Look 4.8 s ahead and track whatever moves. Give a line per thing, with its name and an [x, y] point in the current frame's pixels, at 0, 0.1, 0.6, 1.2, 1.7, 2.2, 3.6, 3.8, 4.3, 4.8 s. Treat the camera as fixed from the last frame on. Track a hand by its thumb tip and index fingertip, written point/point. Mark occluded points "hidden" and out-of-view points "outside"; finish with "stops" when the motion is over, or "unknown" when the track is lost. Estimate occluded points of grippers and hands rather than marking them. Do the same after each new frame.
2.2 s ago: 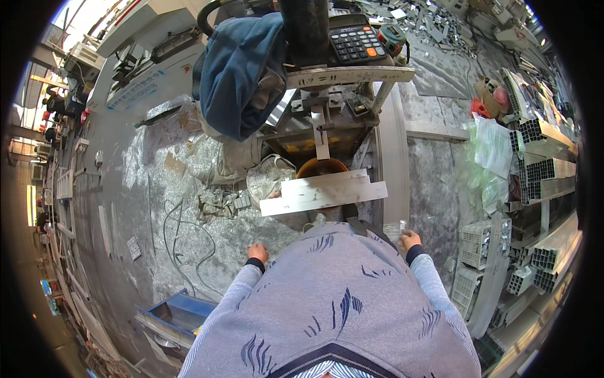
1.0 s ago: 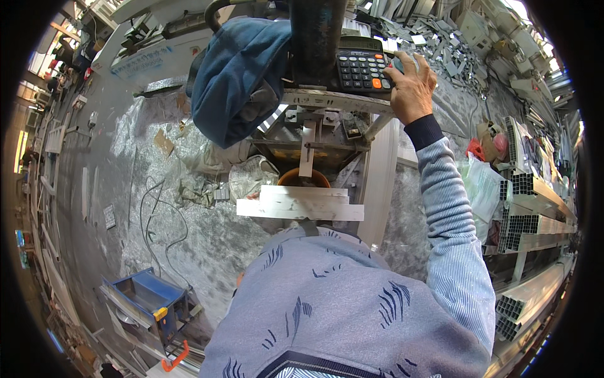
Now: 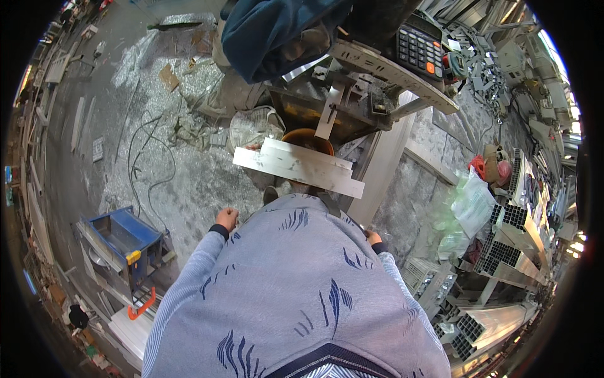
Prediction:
left hand: [236, 208]/[237, 216] [236, 205]/[238, 215] [252, 219]/[252, 226] [281, 240]/[276, 245] [278, 236]/[274, 242] [278, 235]/[274, 241] [265, 228]/[264, 228] [250, 227]/[250, 226] [289, 163]/[284, 162] [331, 135]/[318, 132]
right hand: [360, 236]/[360, 231] [367, 242]/[367, 239] [361, 215]/[359, 210] [327, 156]/[325, 151] [311, 125]/[311, 122] [310, 118]/[306, 115] [353, 211]/[355, 208] [360, 227]/[363, 220] [358, 207]/[359, 200] [366, 152]/[366, 140]

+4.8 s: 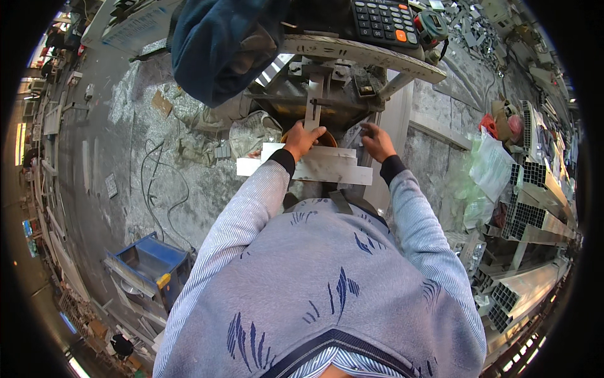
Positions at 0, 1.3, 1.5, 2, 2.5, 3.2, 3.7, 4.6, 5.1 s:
aluminum tube with square holes: [314, 100] [314, 99] [315, 99] [316, 98] [313, 99] [314, 96] [314, 99] [312, 119] [310, 130]
left hand: [323, 129]/[312, 128] [328, 127]/[322, 126] [328, 127]/[321, 126] [330, 126]/[321, 123] [326, 129]/[321, 126] [322, 128]/[319, 128] [320, 126]/[318, 126] [317, 163]/[313, 167] [314, 188]/[312, 188]
right hand: [364, 138]/[362, 125] [373, 112]/[371, 89] [373, 111]/[371, 88] [350, 123]/[349, 114] [330, 101]/[313, 105] [325, 96]/[306, 103] [324, 91]/[303, 100] [322, 121]/[300, 129] [319, 148]/[299, 157]

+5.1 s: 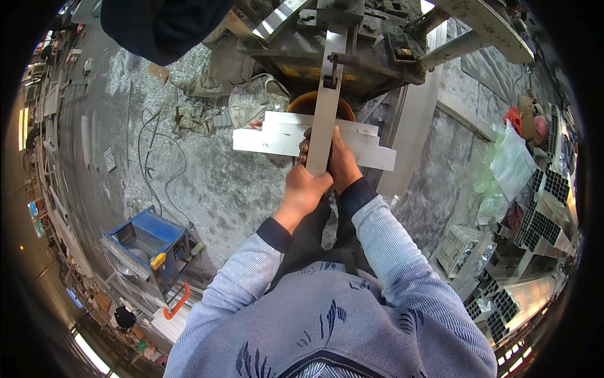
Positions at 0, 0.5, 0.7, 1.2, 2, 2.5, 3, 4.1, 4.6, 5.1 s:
aluminum tube with square holes: [327, 99] [331, 88] [331, 89] [332, 88] [336, 87] [337, 85] [338, 79] [339, 85] [302, 149] [272, 167]
left hand: [326, 175]/[324, 174] [332, 153]/[329, 152] [334, 154]/[328, 152] [335, 153]/[328, 151] [339, 150]/[331, 145] [343, 149]/[333, 142] [345, 141]/[339, 133] [347, 149]/[341, 140] [332, 231]/[322, 220] [277, 216]/[272, 214]
right hand: [336, 123]/[308, 133] [339, 98]/[311, 109] [351, 98]/[332, 102] [408, 80]/[413, 56] [374, 99]/[385, 66] [321, 85]/[322, 84] [323, 84]/[324, 83] [323, 95]/[324, 102] [297, 197]/[301, 187] [293, 218]/[295, 205]

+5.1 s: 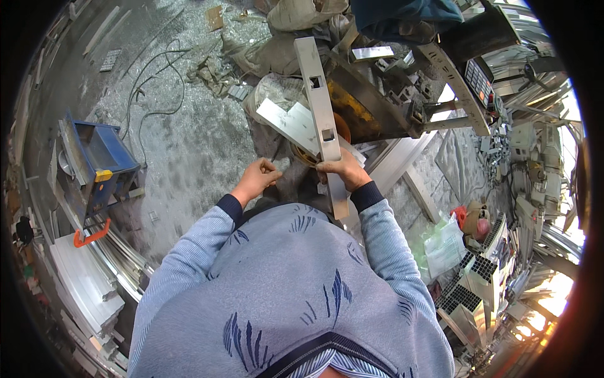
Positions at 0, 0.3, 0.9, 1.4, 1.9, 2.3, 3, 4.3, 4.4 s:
aluminum tube with square holes: [326, 125] [330, 114] [405, 39] [375, 142] [334, 165] [342, 144] [351, 131] [361, 121] [361, 120]
left hand: [279, 173]/[274, 171] [265, 169]/[260, 169] [261, 172]/[258, 173] [266, 171]/[259, 163] [273, 179]/[265, 167] [303, 187]/[297, 190] [321, 187]/[314, 182] [336, 172]/[328, 171] [337, 171]/[329, 169]
right hand: [319, 167]/[319, 161] [325, 159]/[321, 150] [407, 72]/[413, 38] [388, 183]/[393, 158] [363, 171]/[356, 158] [358, 138]/[363, 132] [364, 123]/[369, 111] [369, 126]/[374, 120] [369, 128]/[373, 122]

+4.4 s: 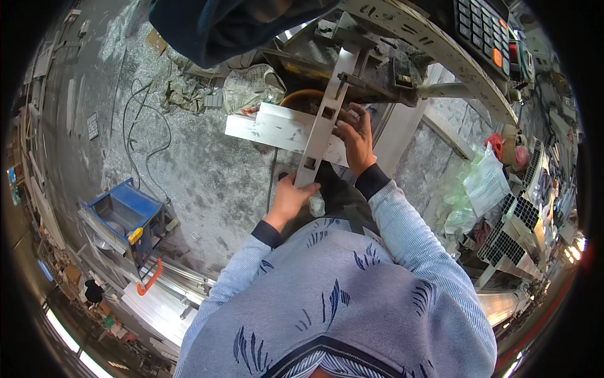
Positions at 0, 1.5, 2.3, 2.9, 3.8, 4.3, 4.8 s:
aluminum tube with square holes: [329, 111] [335, 93] [340, 91] [340, 90] [341, 88] [332, 113] [277, 161]
left hand: [318, 186]/[311, 182] [332, 147]/[325, 146] [336, 144]/[327, 142] [337, 145]/[327, 135] [336, 144]/[331, 136] [320, 182]/[316, 173] [272, 235]/[268, 225]
right hand: [340, 122]/[348, 105] [403, 97]/[408, 77] [351, 105]/[362, 88] [328, 87]/[326, 90] [328, 84]/[327, 90] [315, 128]/[314, 134] [262, 207]/[257, 192]

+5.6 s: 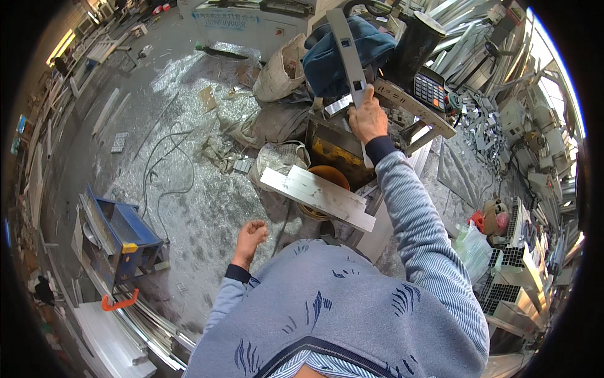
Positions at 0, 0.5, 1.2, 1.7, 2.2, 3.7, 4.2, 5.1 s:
aluminum tube with square holes: [359, 91] [360, 192] [306, 173] [272, 137] [271, 117] [162, 198] [116, 238] [142, 198]
green and red tape measure: [452, 102] [452, 102] [450, 103] [470, 110] [324, 166] [307, 203] [296, 228] [314, 227]
left hand: [265, 228]/[264, 223] [277, 221]/[272, 210] [291, 214]/[285, 212] [294, 191]/[287, 186] [306, 184]/[292, 169] [211, 233]/[204, 221] [140, 258]/[149, 221] [152, 218]/[179, 193]
right hand: [352, 108]/[370, 89] [366, 215]/[374, 196] [454, 115]/[453, 96] [464, 115]/[471, 100] [323, 180]/[319, 162] [311, 210]/[294, 198] [307, 238]/[285, 219] [320, 239]/[303, 216]

